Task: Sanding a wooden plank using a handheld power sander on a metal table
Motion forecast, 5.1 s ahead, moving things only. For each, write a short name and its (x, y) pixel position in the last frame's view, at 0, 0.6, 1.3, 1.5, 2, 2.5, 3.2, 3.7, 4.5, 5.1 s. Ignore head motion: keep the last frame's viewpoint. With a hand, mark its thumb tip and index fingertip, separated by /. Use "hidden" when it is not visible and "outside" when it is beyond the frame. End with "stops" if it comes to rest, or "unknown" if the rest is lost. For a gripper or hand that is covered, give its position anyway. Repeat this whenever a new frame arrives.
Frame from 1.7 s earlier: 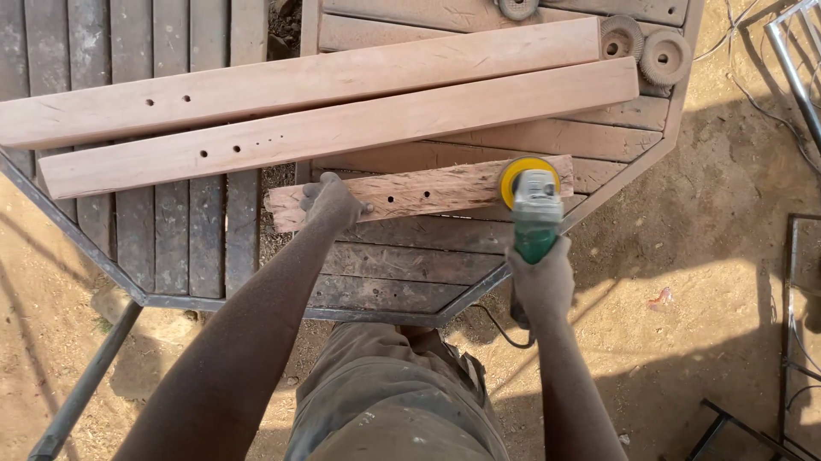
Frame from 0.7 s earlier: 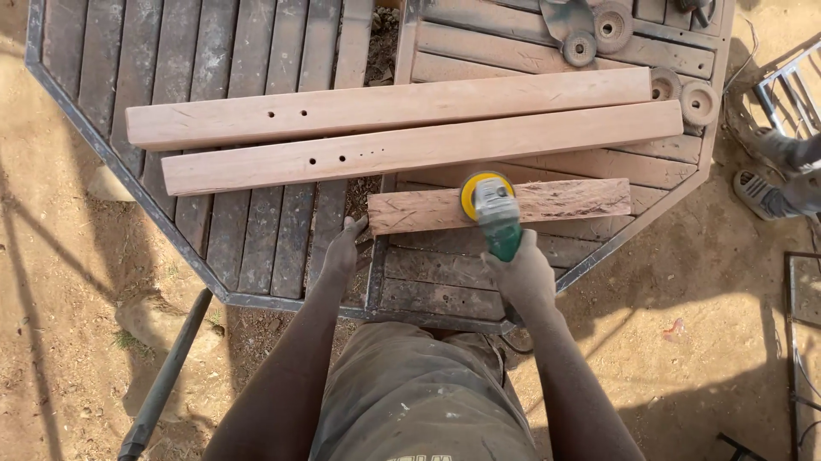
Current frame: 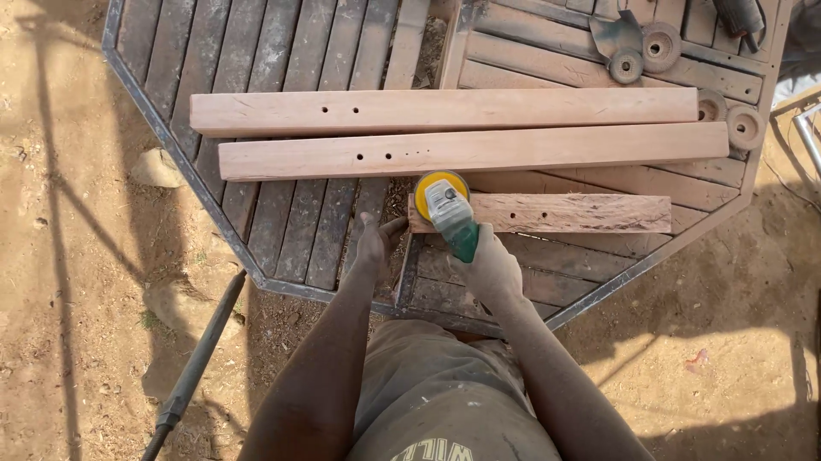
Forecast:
green power sander with yellow disc: (458, 230) (446, 239) (553, 255) (493, 257) (587, 276) (466, 254) (460, 252) (593, 247) (650, 249) (643, 260)
short wooden plank: (540, 213) (540, 212) (544, 211) (547, 209) (546, 210) (546, 209) (546, 209) (547, 206) (571, 205) (594, 207)
left hand: (364, 214)/(392, 218) (351, 215)/(392, 225) (359, 204)/(394, 221) (362, 201)/(392, 220) (369, 202)/(396, 222) (357, 210)/(390, 218) (338, 226)/(370, 229) (441, 222)/(428, 228) (492, 227)/(462, 204) (508, 224)/(467, 209)
right hand: (448, 258)/(479, 232) (444, 272)/(468, 240) (528, 276)/(564, 268) (489, 286)/(516, 258) (561, 287)/(596, 292) (461, 281)/(488, 251) (459, 282)/(482, 248) (567, 263)/(605, 259) (627, 263)/(661, 258) (624, 286)/(653, 274)

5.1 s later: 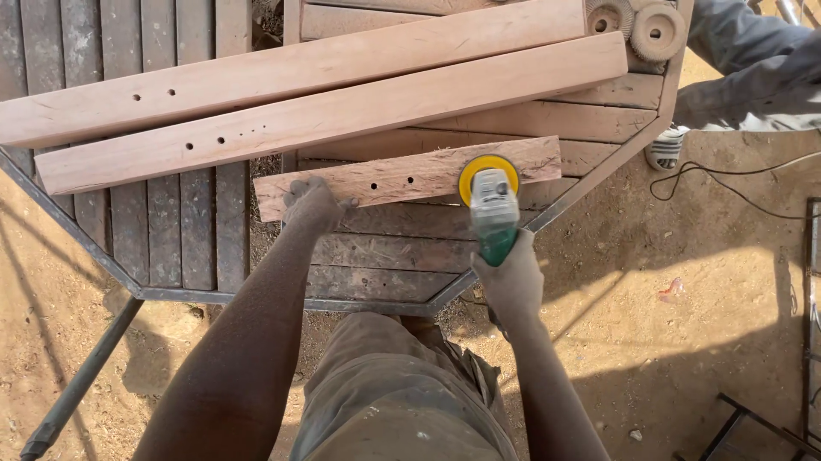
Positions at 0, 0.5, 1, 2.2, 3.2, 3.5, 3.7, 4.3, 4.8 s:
green power sander with yellow disc: (495, 227) (539, 208) (529, 222) (482, 233) (462, 229) (557, 226) (522, 230) (544, 231) (325, 224)
short wooden plank: (408, 178) (419, 177) (421, 176) (415, 180) (416, 178) (412, 177) (412, 177) (404, 179) (392, 182)
left hand: (357, 201)/(314, 191) (358, 200)/(320, 190) (346, 192)/(329, 185) (346, 201)/(325, 187) (350, 197)/(333, 185) (355, 201)/(313, 180) (356, 201)/(314, 181) (348, 201)/(306, 181) (179, 233)/(192, 234)
right hand: (472, 259)/(509, 240) (503, 217)/(530, 220) (494, 237)/(523, 238) (466, 260)/(489, 241) (450, 258)/(472, 235) (525, 243)/(562, 238) (494, 261)/(530, 243) (512, 247)/(551, 244) (311, 254)/(349, 223)

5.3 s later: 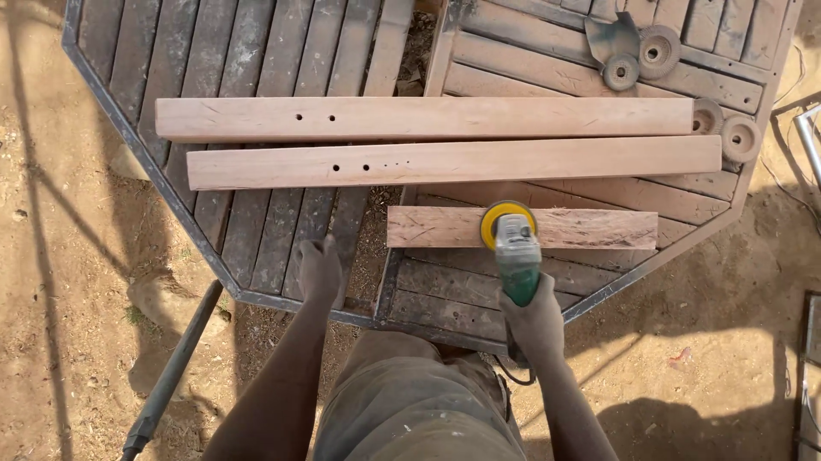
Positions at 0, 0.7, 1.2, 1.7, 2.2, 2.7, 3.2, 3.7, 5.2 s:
green power sander with yellow disc: (518, 270) (599, 332) (583, 323) (447, 312) (627, 381) (619, 386) (618, 387) (455, 286) (685, 277)
short wooden plank: (522, 228) (531, 246) (527, 279) (527, 279) (526, 281) (522, 256) (512, 280) (500, 284) (507, 285)
left hand: (327, 239)/(323, 248) (437, 249)/(440, 244) (387, 252)/(364, 250) (311, 289)/(301, 298) (407, 291)/(394, 245) (477, 298)/(468, 242) (468, 297)/(480, 257) (344, 297)/(366, 295) (398, 291)/(377, 301)
right hand: (498, 292)/(532, 280) (569, 330)/(585, 342) (555, 334)/(587, 335) (440, 348)/(467, 311) (599, 378)/(621, 391) (594, 388)/(607, 391) (597, 398)/(610, 395) (434, 315)/(462, 298) (671, 292)/(692, 293)

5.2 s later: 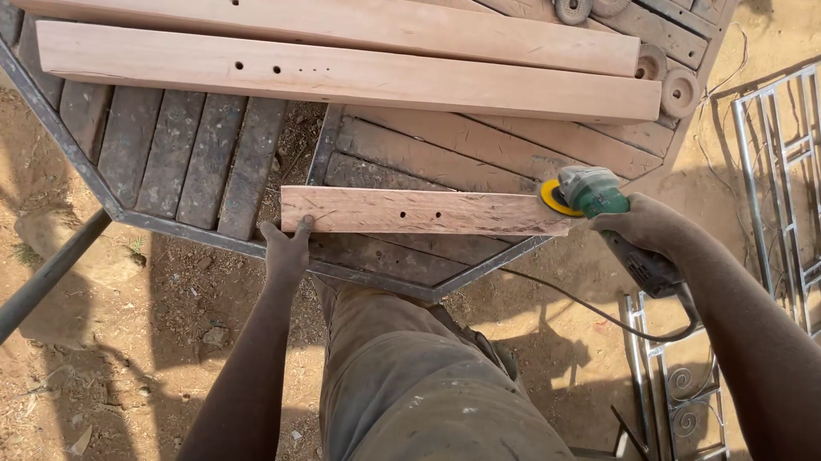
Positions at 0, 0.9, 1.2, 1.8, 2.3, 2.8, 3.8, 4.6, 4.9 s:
green power sander with yellow disc: (605, 210) (664, 349) (649, 327) (422, 210) (320, 184) (462, 201) (655, 334) (564, 271) (432, 204)
short wooden plank: (426, 213) (452, 228) (451, 220) (432, 221) (384, 220) (421, 212) (443, 218) (435, 209) (416, 203)
left hand: (308, 217)/(286, 229) (464, 251)/(466, 204) (453, 215)/(453, 198) (270, 210)/(284, 208) (236, 218)/(280, 213) (305, 212)/(286, 215) (455, 248)/(479, 195) (334, 205)/(312, 179) (284, 217)/(277, 187)
right hand: (590, 225)/(610, 228) (646, 361)/(653, 366) (631, 340)/(638, 342) (410, 248)/(436, 217) (314, 216)/(341, 193) (446, 228)/(469, 213) (638, 344)/(644, 347) (553, 294)/(563, 288) (415, 236)/(439, 223)

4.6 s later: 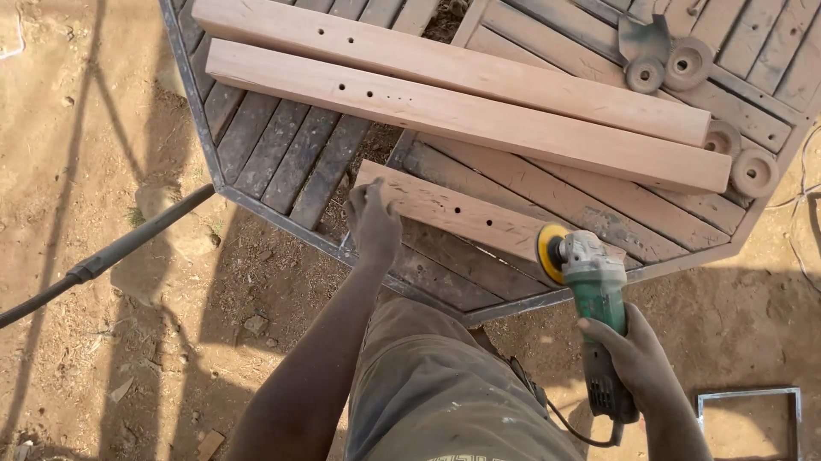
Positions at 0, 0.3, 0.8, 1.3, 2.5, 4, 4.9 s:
green power sander with yellow disc: (597, 302) (477, 209) (395, 142) (479, 172) (714, 377) (374, 164) (629, 264)
short wooden plank: (480, 222) (472, 214) (452, 209) (467, 204) (483, 220) (436, 220) (465, 232)
left hand: (392, 206)/(379, 180) (348, 206)/(349, 182) (345, 201)/(353, 184) (364, 187)/(354, 184) (499, 243)/(528, 205) (302, 208)/(333, 206) (352, 208)/(334, 210)
right hand: (581, 322)/(593, 321) (456, 232)/(481, 228) (379, 163)/(406, 156) (464, 189)/(487, 186) (694, 382)/(701, 396) (363, 191)/(391, 175) (607, 281)/(634, 280)

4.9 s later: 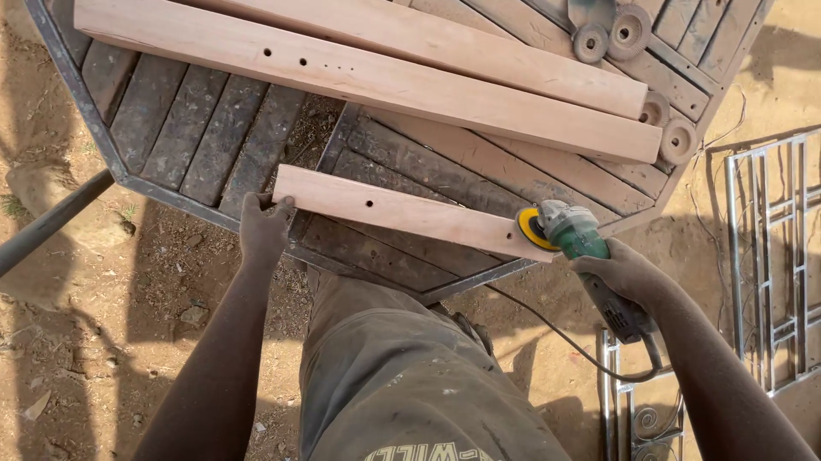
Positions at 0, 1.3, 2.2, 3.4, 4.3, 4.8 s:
green power sander with yellow disc: (582, 248) (606, 266) (668, 351) (415, 201) (590, 251) (634, 356)
left hand: (294, 200)/(273, 201) (293, 199)/(278, 201) (416, 231)/(403, 170) (267, 194)/(272, 181) (273, 180)/(283, 185) (441, 244)/(457, 197)
right hand: (563, 267)/(585, 262) (594, 286)/(609, 280) (651, 358)/(659, 364) (387, 224)/(420, 223) (575, 267)/(588, 272) (619, 360)/(619, 365)

